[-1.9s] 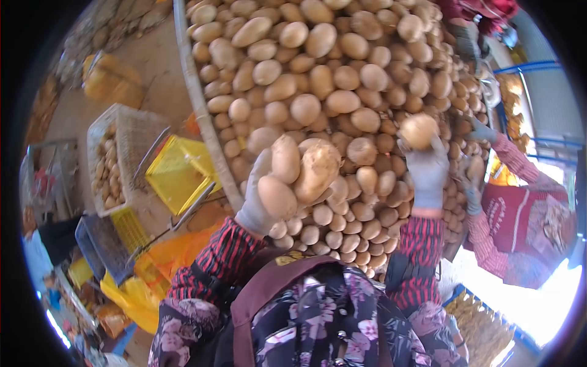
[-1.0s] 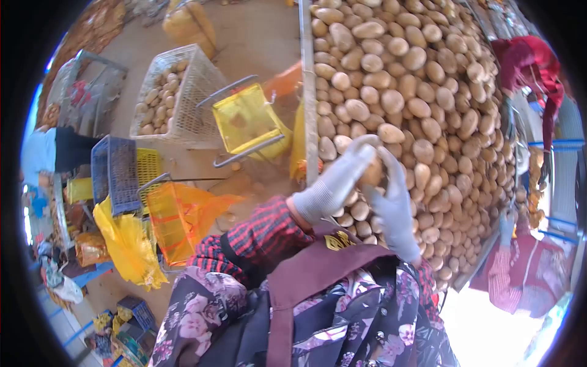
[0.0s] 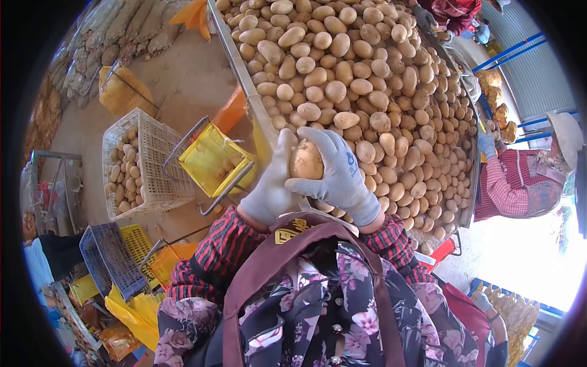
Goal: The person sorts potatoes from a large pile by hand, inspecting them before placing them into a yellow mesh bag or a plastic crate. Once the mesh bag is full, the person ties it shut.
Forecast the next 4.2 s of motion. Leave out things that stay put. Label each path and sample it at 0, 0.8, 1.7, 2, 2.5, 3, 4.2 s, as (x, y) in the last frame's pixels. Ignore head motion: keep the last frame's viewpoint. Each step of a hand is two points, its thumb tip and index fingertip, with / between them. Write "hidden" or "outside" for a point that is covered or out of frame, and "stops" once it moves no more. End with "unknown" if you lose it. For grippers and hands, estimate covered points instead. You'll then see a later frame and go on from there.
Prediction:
round scuffed potato: (306, 162) (289, 163) (297, 138) (280, 124) (277, 111) (260, 109) hidden
small round potato: hidden hidden (319, 121) (292, 102) (280, 90) (261, 86) hidden
smooth oval potato: (361, 86) (361, 86) (343, 72) (344, 90) (306, 107) (288, 102) hidden
large oval potato: (340, 45) (340, 45) (340, 45) (340, 45) (340, 45) (342, 87) (299, 109)
left hand: (286, 131)/(323, 135) (296, 152)/(311, 148) (304, 111)/(325, 117) (273, 98)/(297, 99) (267, 83)/(296, 82) (261, 88)/(270, 82) (302, 103)/(312, 93)
right hand: (288, 184)/(302, 132) (281, 176)/(288, 133) (343, 70)/(346, 54) (347, 84)/(346, 65) (329, 52)/(332, 38) (352, 72)/(336, 68) (295, 110)/(303, 83)

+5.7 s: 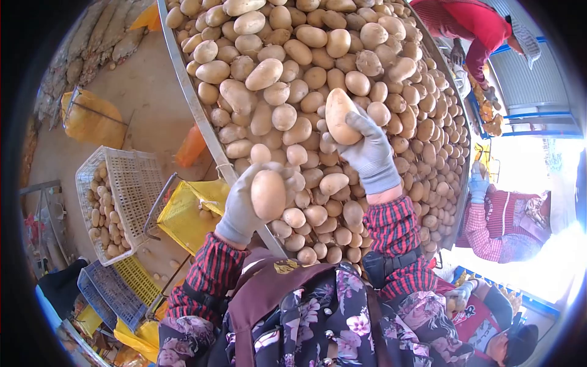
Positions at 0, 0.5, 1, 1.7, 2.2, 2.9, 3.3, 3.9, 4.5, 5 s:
large oval potato: (268, 195) (262, 210) (251, 199) (240, 248) (198, 261) hidden hidden hidden hidden hidden
long tapered potato: (341, 117) (278, 178) (264, 162) (242, 226) (186, 239) hidden hidden hidden hidden hidden
tan oval potato: hidden hidden (321, 89) (275, 227) (219, 234) hidden hidden hidden hidden hidden
round tan potato: hidden hidden hidden (324, 178) (290, 190) (309, 141) (253, 163) hidden hidden hidden
pinkish oval potato: hidden hidden hidden (309, 77) (309, 77) (309, 77) (306, 82) (357, 171) (294, 216) (191, 201)
long pale potato: (264, 74) (264, 74) (264, 74) (264, 74) (264, 74) (264, 74) (264, 74) (273, 71) (273, 231) (192, 227)
left hand: (260, 171)/(280, 168) (256, 173)/(282, 170) (240, 161)/(267, 153) (243, 232)/(255, 218) (208, 236)/(205, 220) (231, 172)/(251, 157) (255, 147)/(265, 138) (269, 90)/(283, 64) (279, 190)/(301, 190) (167, 197)/(191, 183)
right hand: (353, 112)/(335, 99) (321, 68)/(328, 43) (309, 100)/(331, 89) (321, 197)/(328, 169) (294, 163)/(278, 174) (316, 130)/(314, 115) (296, 89)/(302, 74) (361, 174)/(363, 153) (281, 204)/(274, 188) (336, 179)/(331, 173)

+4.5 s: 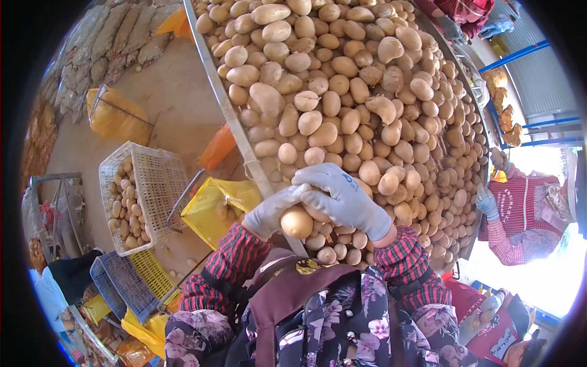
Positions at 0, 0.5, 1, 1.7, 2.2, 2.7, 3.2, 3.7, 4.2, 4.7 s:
pinkish oval potato: (317, 209) (218, 191) hidden hidden hidden hidden hidden hidden hidden hidden
long pale potato: (296, 223) (218, 217) hidden hidden hidden hidden hidden hidden hidden hidden
long kidney-shaped potato: (267, 99) (267, 99) (267, 99) (277, 96) (333, 185) (335, 197) (317, 189) (326, 162) (317, 174) (295, 186)
oblong tan potato: (421, 89) (421, 89) (421, 89) (421, 89) (421, 89) (421, 89) (425, 104) (356, 154) (343, 165) (319, 170)
left hand: (304, 184)/(325, 186) (195, 187)/(220, 175) (220, 158)/(223, 147) (275, 112)/(281, 86) (343, 175)/(343, 151) (333, 174)/(350, 174) (317, 157)/(335, 168) (317, 128)/(346, 131) (301, 135)/(342, 139) (279, 145)/(319, 143)
right hand: (306, 197)/(300, 182) (358, 179)/(353, 173) (390, 195)/(397, 176) (385, 195)/(388, 181) (332, 160)/(336, 145) (349, 165)/(350, 151) (435, 107)/(429, 92) (366, 134)/(359, 129) (387, 48)/(398, 42) (373, 53)/(396, 46)

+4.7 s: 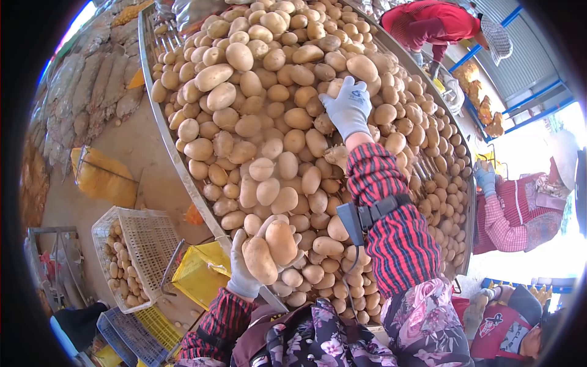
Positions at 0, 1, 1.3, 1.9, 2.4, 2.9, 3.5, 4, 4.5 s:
long kidney-shaped potato: (260, 261) (199, 312) hidden hidden hidden hidden hidden hidden hidden
oblong tan potato: (281, 242) (203, 299) hidden hidden hidden hidden hidden hidden hidden
large knobbly potato: (338, 88) (255, 282) (229, 302) (226, 303) hidden hidden hidden hidden hidden
left hand: (237, 226)/(276, 215) (177, 306)/(191, 287) (196, 308)/(208, 295) (212, 300)/(226, 292) (188, 269)/(193, 265) (219, 256)/(218, 254) (212, 260)/(214, 252) (220, 268)/(220, 260) (193, 288)/(199, 273)
right hand: (324, 97)/(349, 82) (247, 245)/(219, 262) (214, 285)/(206, 287) (267, 270)/(258, 260) (276, 265)/(265, 249) (282, 261)/(272, 246) (281, 261)/(271, 245) (285, 260)/(274, 244) (274, 262)/(264, 247)

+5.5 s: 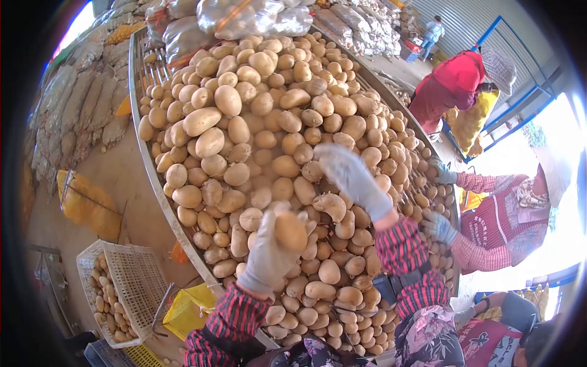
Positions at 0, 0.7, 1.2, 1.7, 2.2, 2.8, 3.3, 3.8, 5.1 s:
smooth egg-shaped potato: (291, 232) (277, 289) (293, 324) (273, 324) (262, 327) (259, 322) (249, 327) (198, 349) hidden
large plump potato: hidden (363, 181) (342, 279) (320, 292) (283, 307) (278, 296) (267, 300) (193, 323) hidden
pear-shaped potato: hidden hidden hidden (345, 245) (345, 245) (369, 252) (345, 297) (240, 326) outside
left hand: (269, 213)/(292, 208) (264, 263)/(282, 273) (296, 314)/(308, 299) (267, 300)/(294, 288) (262, 300)/(283, 296) (254, 287)/(283, 292) (236, 291)/(269, 290) (177, 327)/(193, 314) (174, 347)/(184, 335)
right hand: (331, 156)/(326, 144) (357, 182)/(365, 162) (356, 287)/(345, 265) (335, 296)/(321, 278) (305, 315)/(314, 290) (385, 250)/(372, 226) (360, 274)/(339, 269) (252, 295)/(226, 301) outside/(173, 353)

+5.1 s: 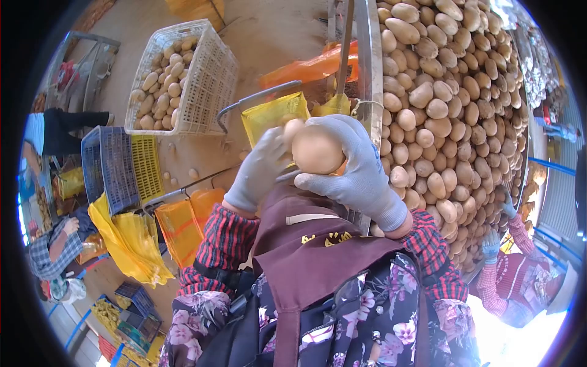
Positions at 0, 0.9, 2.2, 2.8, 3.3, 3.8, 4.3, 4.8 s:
round tan potato: hidden hidden (472, 93) (480, 149) (409, 179) (233, 182) (189, 197) (248, 127)
round yellowish potato: hidden hidden (487, 162) (505, 185) (462, 167) (247, 153) hidden hidden
left hand: (267, 134)/(291, 130) (199, 178)/(193, 168) (473, 102)/(474, 81) (484, 130)/(486, 141) (447, 147)/(451, 148) (235, 151)/(254, 143) (175, 175)/(191, 166) (234, 117)/(253, 114)
right hand: (301, 179)/(312, 125) (391, 177)/(405, 157) (480, 167)/(495, 147) (497, 182)/(503, 171) (445, 175)/(466, 146) (357, 142)/(353, 122) (384, 158)/(381, 145) (405, 183)/(405, 171)

